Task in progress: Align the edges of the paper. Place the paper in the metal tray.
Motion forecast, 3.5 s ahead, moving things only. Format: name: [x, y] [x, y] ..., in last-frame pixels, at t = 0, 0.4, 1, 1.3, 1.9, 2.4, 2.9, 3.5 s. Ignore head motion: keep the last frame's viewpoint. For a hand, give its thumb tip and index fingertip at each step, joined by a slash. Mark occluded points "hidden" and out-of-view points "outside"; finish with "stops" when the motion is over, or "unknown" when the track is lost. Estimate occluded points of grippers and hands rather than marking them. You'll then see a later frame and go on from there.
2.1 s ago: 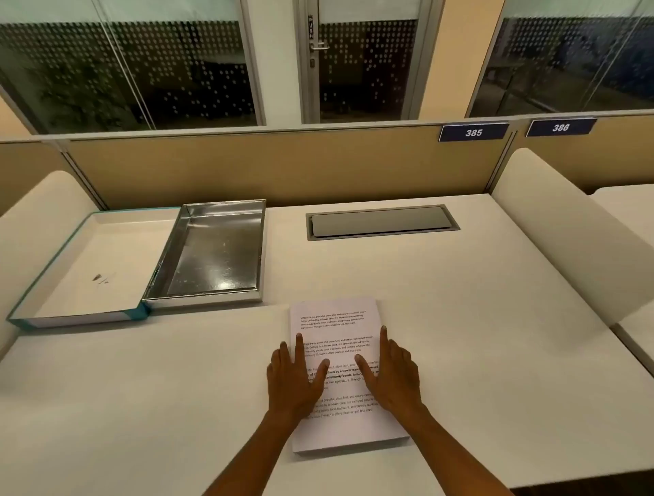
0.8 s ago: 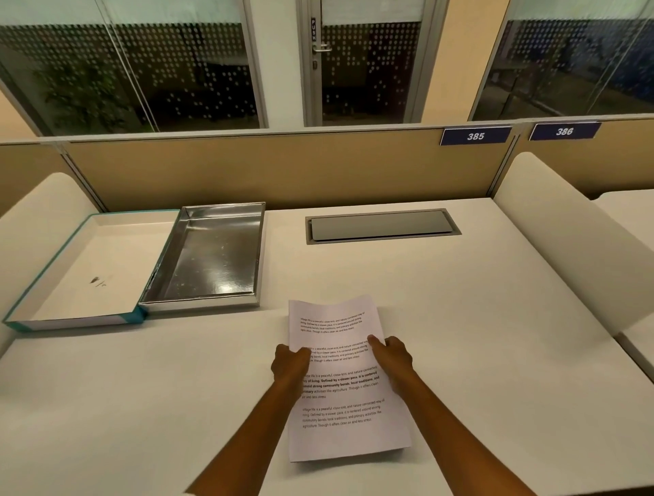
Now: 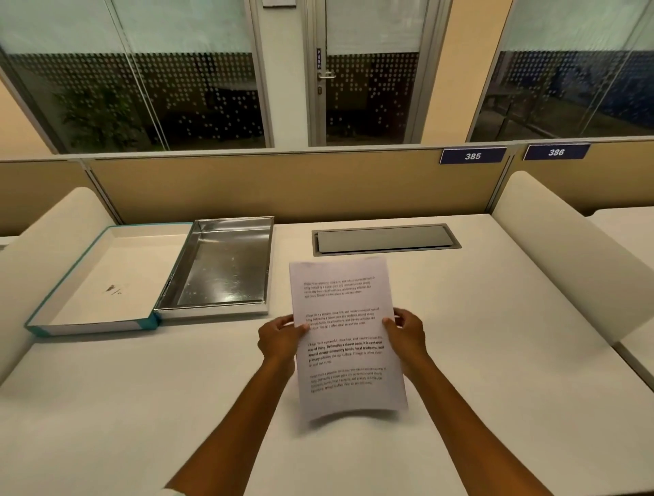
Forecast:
stack of printed paper: [345, 336] [343, 323] [341, 322] [341, 323] [342, 321] [338, 314] [323, 327] [259, 296]
left hand: [309, 326]/[298, 318] [302, 325]/[295, 314] [288, 260]/[301, 277] [287, 261]/[301, 279] [299, 340]/[297, 325] [295, 328]/[293, 318] [282, 335]/[284, 331] [220, 300]/[224, 301]
right hand: [386, 317]/[387, 310] [386, 321]/[390, 311] [402, 262]/[391, 270] [400, 261]/[390, 269] [384, 333]/[384, 315] [380, 317]/[378, 309] [364, 320]/[363, 314] [298, 286]/[298, 285]

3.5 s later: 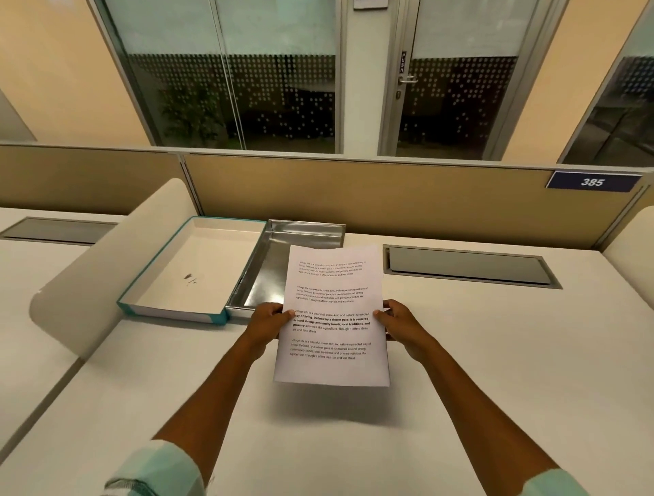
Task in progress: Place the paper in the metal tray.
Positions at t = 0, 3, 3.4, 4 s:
stack of printed paper: [333, 314] [293, 270] stops
right hand: [376, 310]/[374, 308] [312, 306]/[328, 271] [313, 302]/[330, 275] [302, 307]/[323, 269]

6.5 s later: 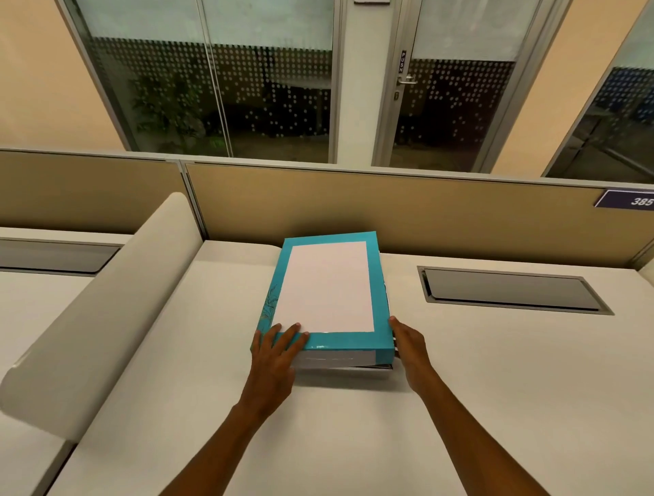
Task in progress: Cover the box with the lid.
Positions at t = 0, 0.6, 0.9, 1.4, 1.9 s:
teal and white box lid: [326, 291] [328, 297] [329, 299] [330, 302] [330, 305]
left hand: [291, 373]/[304, 335] [284, 336]/[261, 330] [277, 337]/[264, 328] [299, 321]/[294, 300] [308, 310]/[297, 287]
right hand: [388, 318]/[382, 325] [388, 330]/[395, 325] [389, 336]/[384, 348] [359, 323]/[373, 302] [346, 308]/[365, 287]

